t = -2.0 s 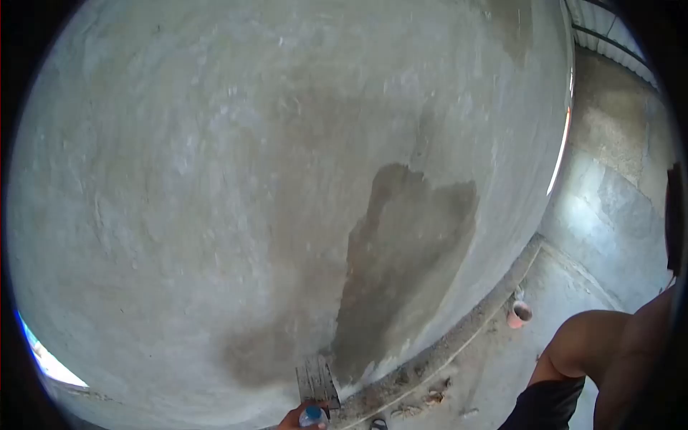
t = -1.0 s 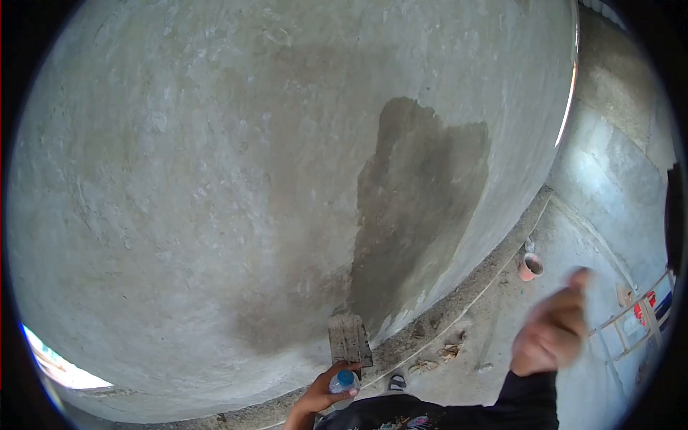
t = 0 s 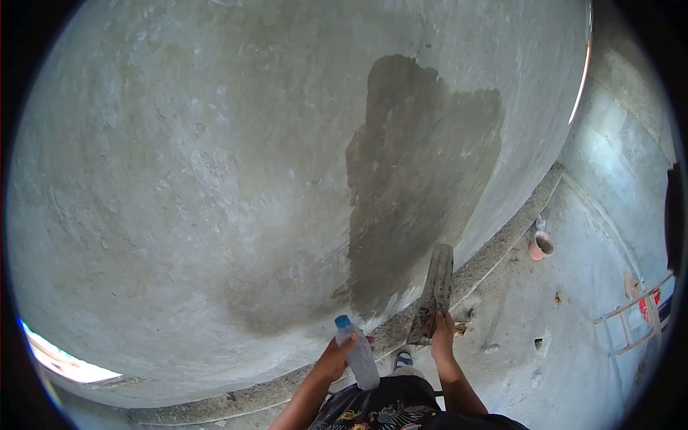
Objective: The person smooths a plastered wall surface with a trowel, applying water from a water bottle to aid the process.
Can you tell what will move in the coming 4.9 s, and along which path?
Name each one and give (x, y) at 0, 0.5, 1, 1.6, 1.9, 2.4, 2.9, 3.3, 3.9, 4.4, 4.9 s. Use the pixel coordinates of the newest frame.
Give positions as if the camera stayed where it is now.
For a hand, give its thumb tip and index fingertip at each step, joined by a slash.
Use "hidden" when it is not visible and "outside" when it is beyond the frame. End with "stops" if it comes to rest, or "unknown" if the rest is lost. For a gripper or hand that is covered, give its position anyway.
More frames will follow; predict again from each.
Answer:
clear plastic water bottle with blue cap: (357, 354) (395, 307) (497, 174) (494, 155) (384, 264) (205, 396) (242, 405) (265, 387) (318, 368) (320, 370) (314, 375)
long cement-stained plastering trowel: (434, 296) (448, 380) (451, 382) (443, 386) (448, 374) (387, 180) (406, 85) (391, 188) (296, 322) (295, 324) (287, 329)
left hand: (361, 341)/(363, 335) (409, 316)/(406, 302) (508, 145)/(500, 145) (464, 114)/(496, 116) (405, 270)/(421, 237) (247, 424)/(203, 359) (268, 417)/(251, 388) (287, 399)/(268, 365) (332, 388)/(330, 346) (334, 390)/(331, 351) (327, 394)/(324, 357)
right hand: (439, 313)/(431, 314) (442, 392)/(444, 391) (442, 395)/(441, 398) (437, 394)/(436, 399) (441, 379)/(445, 382) (399, 230)/(398, 224) (412, 140)/(410, 142) (384, 233)/(380, 234) (457, 377)/(460, 335) unknown

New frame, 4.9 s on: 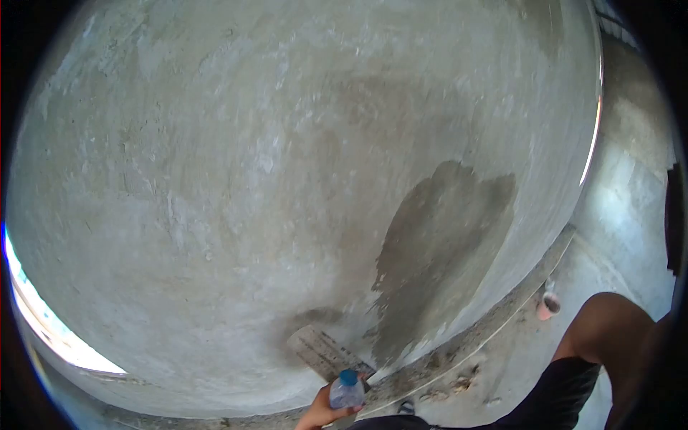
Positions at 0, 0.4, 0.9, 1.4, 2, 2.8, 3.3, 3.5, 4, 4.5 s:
clear plastic water bottle with blue cap: (346, 395) (355, 392) (363, 395) (369, 393) (396, 384) (376, 391) (326, 393) (325, 392) (327, 395) (330, 398)
long cement-stained plastering trowel: (329, 355) (339, 353) (351, 355) (357, 355) (384, 342) (420, 310) (410, 222) (420, 262) (437, 318) (426, 238)
left hand: (357, 410)/(356, 381) (366, 407)/(368, 378) (374, 410)/(375, 380) (379, 409)/(380, 379) (400, 403)/(400, 377) (386, 405)/(393, 376) (343, 410)/(342, 376) (340, 406)/(339, 372) (341, 411)/(340, 379) (344, 412)/(341, 380)

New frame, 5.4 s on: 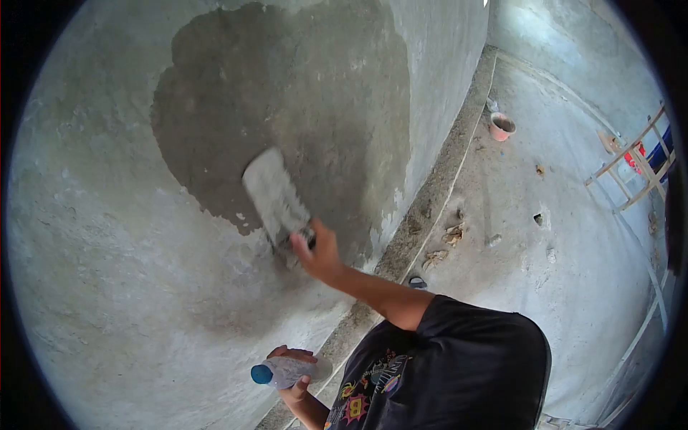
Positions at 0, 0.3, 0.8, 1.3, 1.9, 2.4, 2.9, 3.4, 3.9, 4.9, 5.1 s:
clear plastic water bottle with blue cap: (291, 372) (294, 370) (294, 368) (301, 364) (299, 361) (307, 352) (301, 357) (306, 356) (329, 314) (328, 192) (334, 192)
long cement-stained plastering trowel: (279, 204) (180, 149) (290, 203) (243, 160) (276, 17) (292, 150) (293, 61) (338, 179) (416, 240) (486, 299) (491, 304)
left hand: (310, 376)/(280, 345) (314, 377)/(286, 344) (319, 374)/(292, 341) (323, 372)/(297, 339) (322, 369)/(302, 337) (328, 364)/(311, 329) (323, 367)/(304, 334) (327, 367)/(308, 331) (345, 313)/(331, 304) (252, 197)/(291, 155) (256, 196)/(301, 155)
right hand: (284, 232)/(297, 226) (227, 185)/(254, 170) (300, 224)/(313, 212) (267, 190)/(286, 173) (287, 56)/(318, 43) (317, 115)/(323, 83) (309, 107)/(330, 91) (361, 189)/(365, 168) (480, 331)/(485, 330) (486, 307)/(493, 306) (494, 308)/(501, 314)

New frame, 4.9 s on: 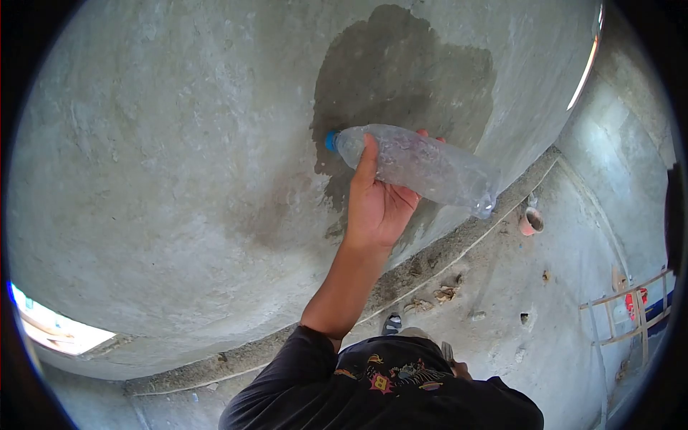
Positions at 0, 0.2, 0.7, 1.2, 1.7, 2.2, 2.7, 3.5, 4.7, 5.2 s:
clear plastic water bottle with blue cap: (414, 167) (417, 169) (380, 228) (376, 293) (379, 244) (339, 299) (373, 248) (261, 357) (267, 304) (270, 300)
long cement-stained plastering trowel: (448, 357) (451, 363) (434, 370) (454, 374) (449, 365) (416, 418) (428, 391) (332, 266) (339, 242) (330, 182)
left hand: (363, 139)/(401, 131) (365, 142)/(407, 135) (342, 183)/(385, 190) (361, 261)/(383, 267) (360, 214)/(375, 216) (332, 269)/(346, 271) (357, 220)/(373, 220) (273, 362)/(269, 351) (280, 316)/(276, 294) (280, 315)/(281, 291)
right hand: (445, 364)/(451, 367) (452, 368)/(455, 377) (437, 367)/(439, 377) (453, 378)/(454, 386) (450, 369)/(451, 374) (409, 416)/(411, 422) (424, 397)/(427, 400) (337, 266)/(331, 274) (334, 241)/(338, 251) (337, 196)/(351, 204)

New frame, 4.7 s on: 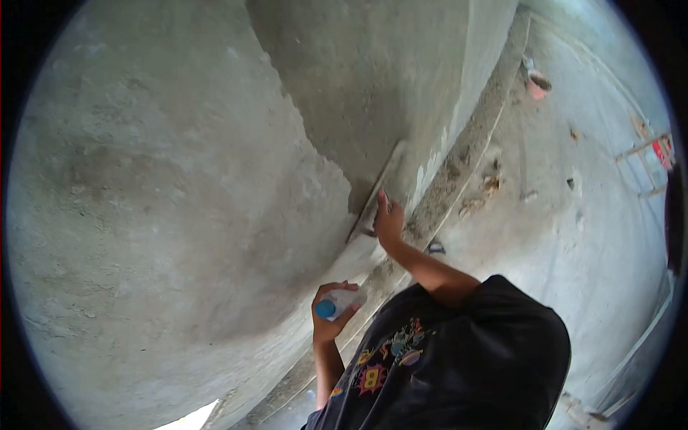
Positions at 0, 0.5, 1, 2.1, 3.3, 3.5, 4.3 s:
clear plastic water bottle with blue cap: (340, 303) (341, 296) (341, 291) (339, 302) (341, 309) (342, 309) (355, 305)
long cement-stained plastering trowel: (376, 193) (337, 142) (396, 129) (319, 177) (392, 172) (341, 170) (379, 170)
left hand: (359, 307)/(343, 288) (358, 305)/(347, 281) (360, 299)/(349, 276) (357, 303)/(344, 285) (358, 311)/(343, 294) (360, 311)/(346, 295) (375, 310)/(362, 295)
right hand: (371, 195)/(380, 203) (356, 154)/(373, 153) (380, 143)/(393, 154) (336, 196)/(362, 193) (384, 174)/(388, 186) (358, 185)/(375, 182) (388, 176)/(380, 193)

